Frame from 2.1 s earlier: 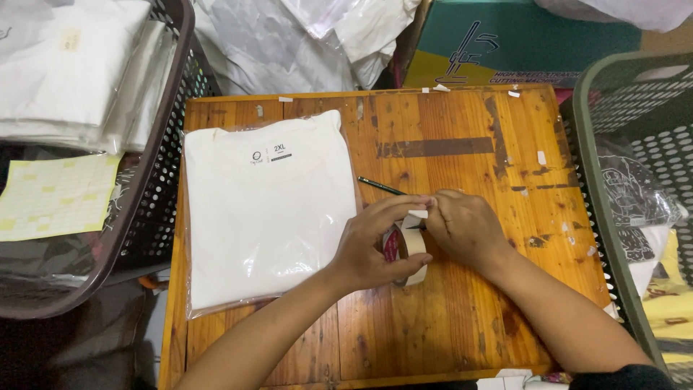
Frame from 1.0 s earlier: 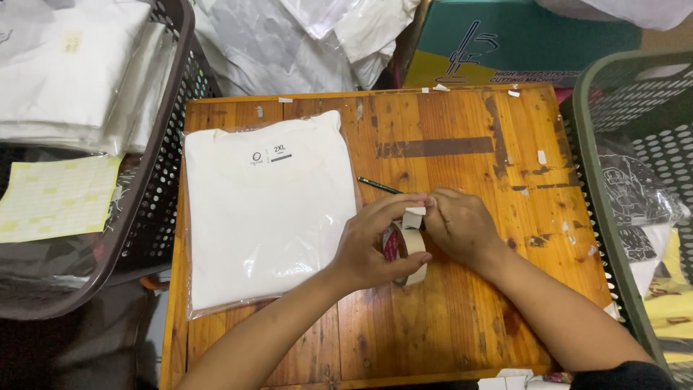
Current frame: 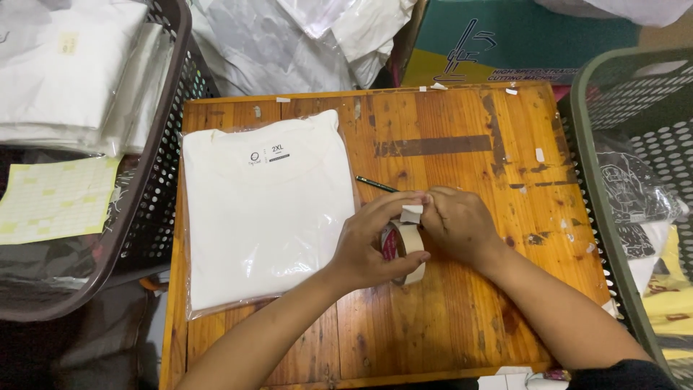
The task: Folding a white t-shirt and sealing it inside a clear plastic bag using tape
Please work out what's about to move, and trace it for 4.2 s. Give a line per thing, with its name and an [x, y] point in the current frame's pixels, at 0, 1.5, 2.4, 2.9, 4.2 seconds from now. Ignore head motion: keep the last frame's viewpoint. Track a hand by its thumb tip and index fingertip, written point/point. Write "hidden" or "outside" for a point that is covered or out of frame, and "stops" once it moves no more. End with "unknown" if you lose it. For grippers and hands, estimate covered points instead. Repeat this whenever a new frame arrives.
roll of masking tape: [405, 251] [487, 154] stops
dark green pencil: [382, 186] [395, 200] [419, 186] [398, 198] [469, 193]
small piece of masking tape: hidden [386, 202] [399, 208] stops
left hand: [431, 253]/[422, 205] [386, 209]/[391, 201] [392, 221]/[389, 188] [379, 215]/[378, 195] [394, 236]/[391, 223]
right hand: [423, 191]/[436, 220] [403, 211]/[411, 195] [410, 203]/[414, 188] [401, 219]/[409, 195] [424, 206]/[424, 200]

